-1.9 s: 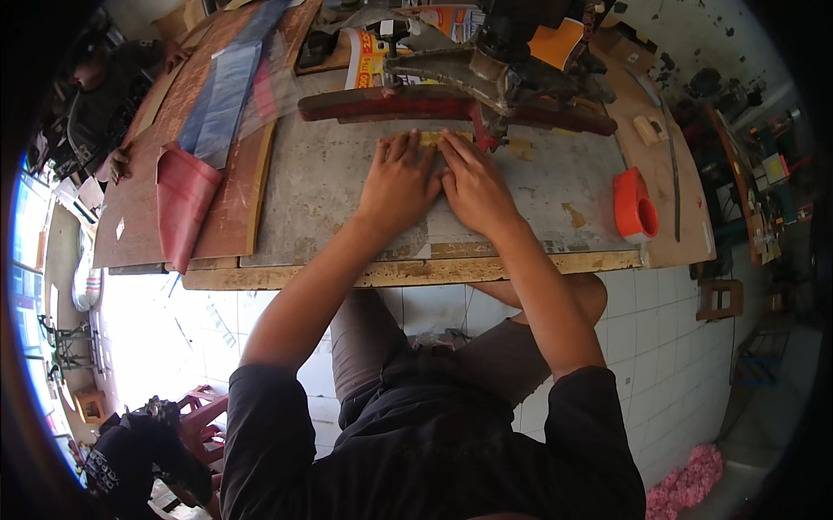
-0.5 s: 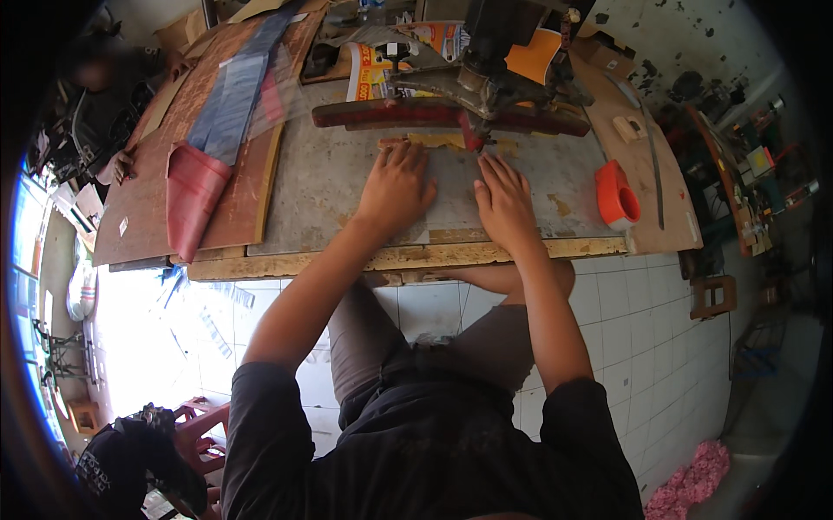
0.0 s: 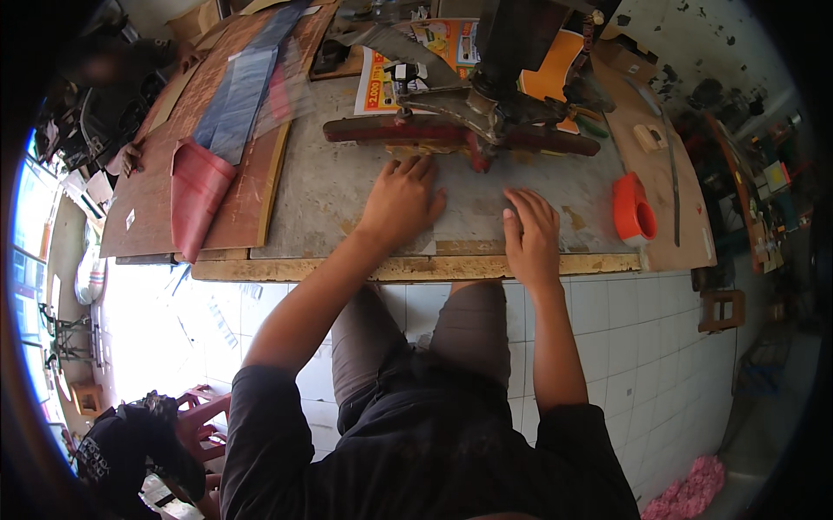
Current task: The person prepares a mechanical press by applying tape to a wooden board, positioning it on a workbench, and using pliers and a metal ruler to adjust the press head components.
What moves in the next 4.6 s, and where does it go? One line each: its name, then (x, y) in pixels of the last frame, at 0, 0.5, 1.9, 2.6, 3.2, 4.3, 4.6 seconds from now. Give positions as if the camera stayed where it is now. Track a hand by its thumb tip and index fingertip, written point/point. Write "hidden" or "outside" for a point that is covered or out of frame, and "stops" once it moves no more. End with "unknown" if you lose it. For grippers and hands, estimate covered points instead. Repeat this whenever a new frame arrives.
pink sheet: (199, 192) (199, 192) (175, 160) (377, 148) (399, 268) (442, 217) (441, 192)
left hand: (439, 191)/(431, 166) (352, 233)/(356, 222) (143, 124)/(149, 101) outside (380, 258)/(330, 99) (266, 174)/(266, 168) (271, 146)/(271, 144)
right hand: (508, 212)/(511, 193) (499, 219)/(505, 203) (439, 227)/(437, 208) (365, 294)/(376, 193) (402, 235)/(407, 209) (617, 184)/(619, 183) (611, 170)/(610, 170)

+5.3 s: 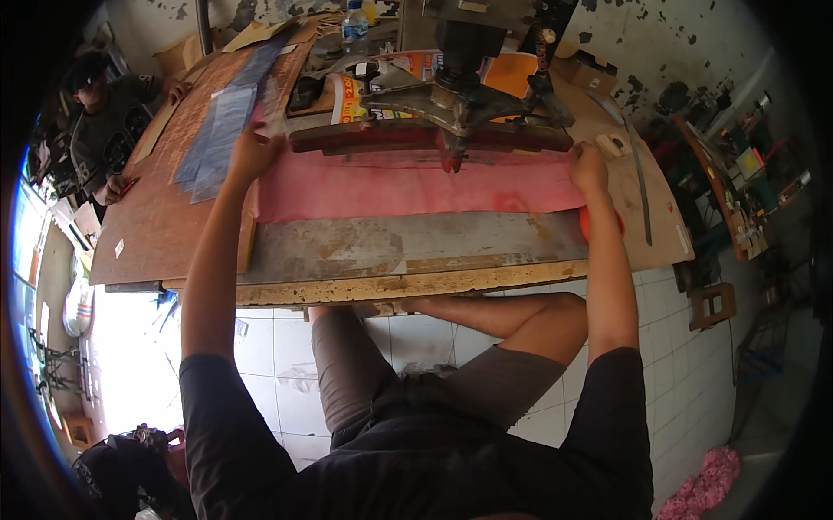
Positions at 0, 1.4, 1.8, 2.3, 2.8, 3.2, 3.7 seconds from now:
pink sheet: (416, 183) (407, 187) (391, 193) stops
left hand: (277, 133)/(267, 128) (300, 215)/(301, 201) (296, 232)/(297, 222) (295, 234)/(295, 228) (269, 83)/(263, 70) (281, 59)/(274, 50) (278, 36)/(264, 30)
right hand: (571, 149)/(575, 148) (552, 200)/(552, 194) (550, 215)/(554, 205) (551, 216)/(555, 206) (557, 234)/(566, 215) (573, 299)/(581, 288) (575, 303)/(580, 298)

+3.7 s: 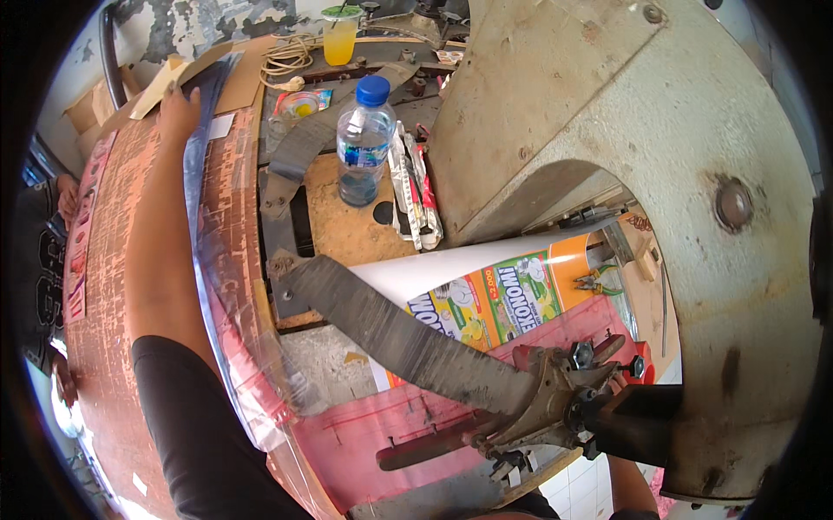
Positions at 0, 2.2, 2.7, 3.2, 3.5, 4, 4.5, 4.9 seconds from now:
tan paper sheet with taped corners: (176, 75) outside (472, 513) (462, 505) (463, 505) (472, 503) (482, 516) outside
piece of brown packing tape: hidden outside outside outside outside (358, 519) outside outside
left hand: (192, 87)/(171, 79) (540, 480)/(549, 463) (541, 474)/(549, 454) (552, 459)/(554, 439) (555, 456)/(556, 435) (557, 456)/(560, 432) (563, 460)/(554, 434) (461, 496)/(438, 486)
right hand: (596, 406)/(597, 394) (562, 460)/(558, 450) (563, 466)/(564, 468) (550, 478)/(558, 474) (545, 475)/(556, 470) (548, 502)/(555, 499) (579, 491)/(584, 479) (542, 467)/(535, 466)

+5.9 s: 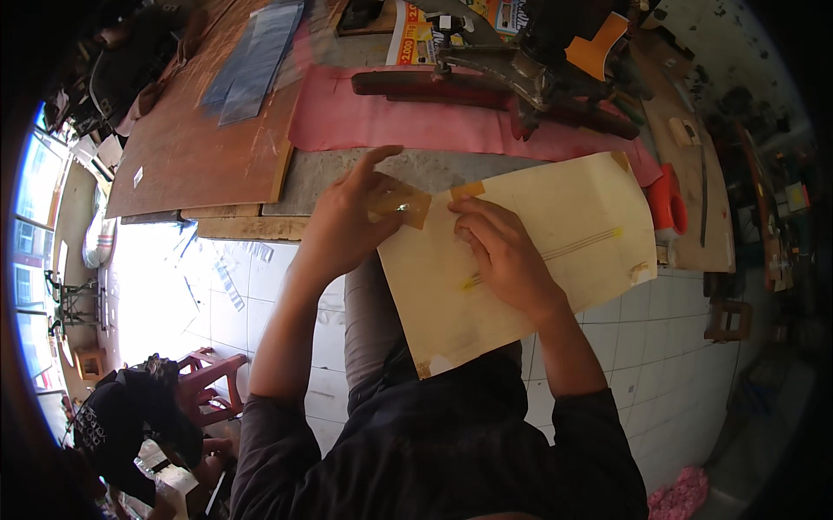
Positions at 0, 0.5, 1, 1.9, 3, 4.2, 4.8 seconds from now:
piece of brown packing tape: (401, 207) (409, 216) (408, 220) (408, 221) hidden (371, 188) (342, 240)
left hand: (396, 219)/(398, 161) (402, 212)/(413, 199) (399, 209)/(404, 204) (412, 210)/(415, 204) (410, 210)/(396, 205) (359, 201)/(358, 190) (293, 160)/(282, 164)
right hand: (470, 241)/(462, 229) (462, 243)/(458, 236) (461, 241)/(459, 236) (460, 240)/(455, 231) (458, 237)/(452, 225) (457, 234)/(445, 208) (455, 236)/(445, 218)

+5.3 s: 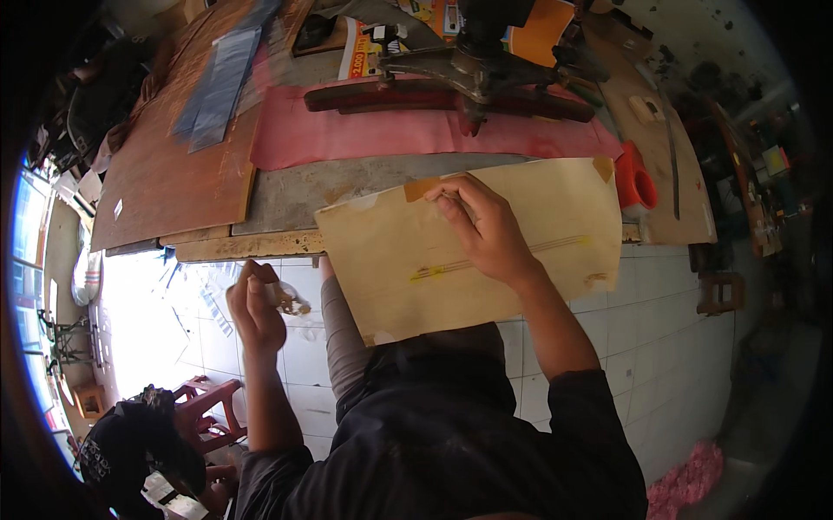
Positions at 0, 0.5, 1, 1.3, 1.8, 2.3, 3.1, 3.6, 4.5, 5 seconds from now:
tan paper sheet with taped corners: (475, 247) (488, 262) (436, 223) (440, 222) (457, 221) (470, 166) (454, 118) stops
piece of brown packing tape: (286, 299) (335, 298) (382, 297) (408, 296) (409, 354) (392, 338) (382, 309) (414, 307) (432, 307) (442, 307)
left hand: (250, 275)/(270, 282) (341, 286)/(353, 286) (392, 255)/(386, 257) (404, 238)/(397, 237) (387, 312)/(391, 316) (368, 307)/(378, 313) (365, 273)/(369, 283) (390, 283)/(399, 277) (425, 363)/(407, 277) (459, 327)/(435, 243)
right hand: (440, 205)/(434, 198) (430, 218)/(427, 200) (346, 141)/(339, 127) (458, 254)/(462, 234) (539, 258)/(537, 258) (546, 202)/(528, 177) (515, 169)/(527, 155) (472, 272)/(459, 237) (409, 282)/(386, 206) (442, 260)/(422, 241)

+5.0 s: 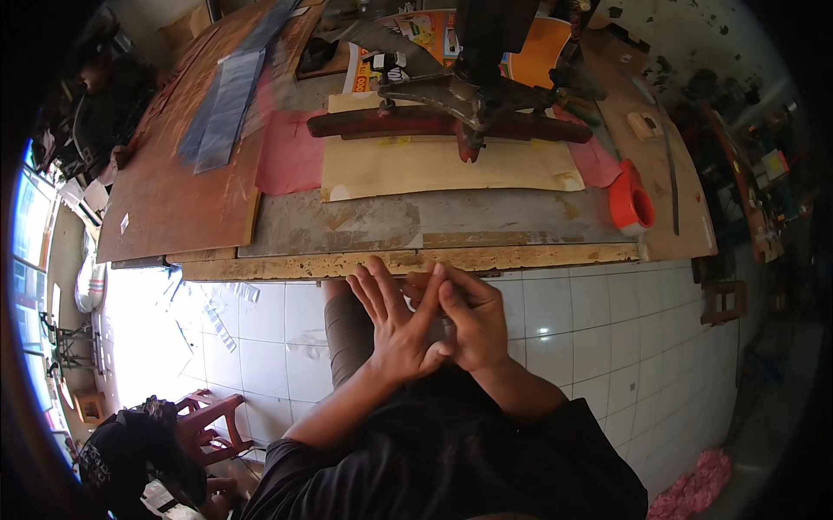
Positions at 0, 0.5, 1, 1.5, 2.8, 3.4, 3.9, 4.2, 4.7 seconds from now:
tan paper sheet with taped corners: (449, 147) (449, 147) (449, 147) (455, 144) (443, 201) (440, 200) (435, 200) stops
left hand: (458, 351)/(434, 269) (459, 335)/(463, 306) (346, 232)/(344, 215) (374, 199)/(376, 181) (378, 252)/(368, 232) stops
right hand: (440, 286)/(421, 267) (591, 284)/(570, 295) (536, 405)/(541, 398) (568, 301)/(571, 298) (546, 201)/(542, 190) stops

